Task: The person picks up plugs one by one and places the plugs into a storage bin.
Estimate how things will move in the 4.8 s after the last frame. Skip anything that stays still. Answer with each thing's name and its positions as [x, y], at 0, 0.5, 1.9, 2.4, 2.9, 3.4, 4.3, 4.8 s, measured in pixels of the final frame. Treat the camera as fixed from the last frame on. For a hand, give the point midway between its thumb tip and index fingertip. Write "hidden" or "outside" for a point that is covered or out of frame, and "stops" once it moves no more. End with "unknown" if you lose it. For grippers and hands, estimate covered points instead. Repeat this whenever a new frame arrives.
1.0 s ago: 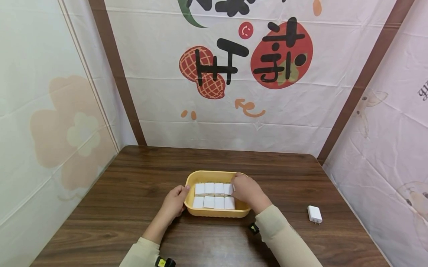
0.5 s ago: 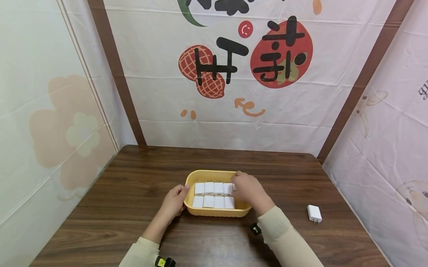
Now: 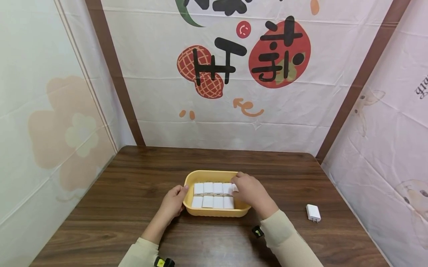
right hand: [223, 189] [227, 189] [252, 196] [267, 198] [279, 202] [290, 206] [297, 209] [298, 209]

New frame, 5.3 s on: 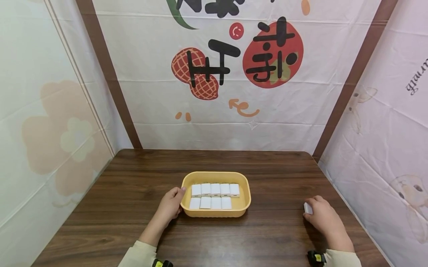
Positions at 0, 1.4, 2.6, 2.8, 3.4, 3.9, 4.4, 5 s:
white charger plug: [308, 208] [304, 204] [288, 197] [284, 196] [272, 193] [264, 190] [252, 189] [240, 191]
right hand: [295, 208] [291, 203] [275, 195] [271, 194] [259, 192] [251, 190] [240, 190] [230, 193]

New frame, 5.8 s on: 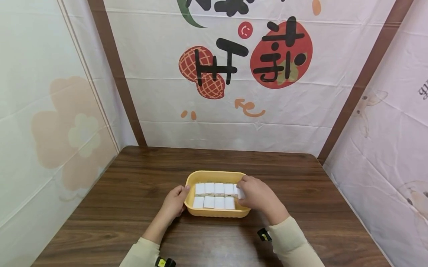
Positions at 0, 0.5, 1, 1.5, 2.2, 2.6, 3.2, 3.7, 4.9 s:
white charger plug: [241, 194] [239, 197] [238, 199] [237, 201] [237, 202] [237, 203] [237, 202] [237, 203] hidden
right hand: [231, 194] [229, 198] [229, 202] [228, 203] [230, 203] [230, 202] [230, 202] [230, 202] [227, 200]

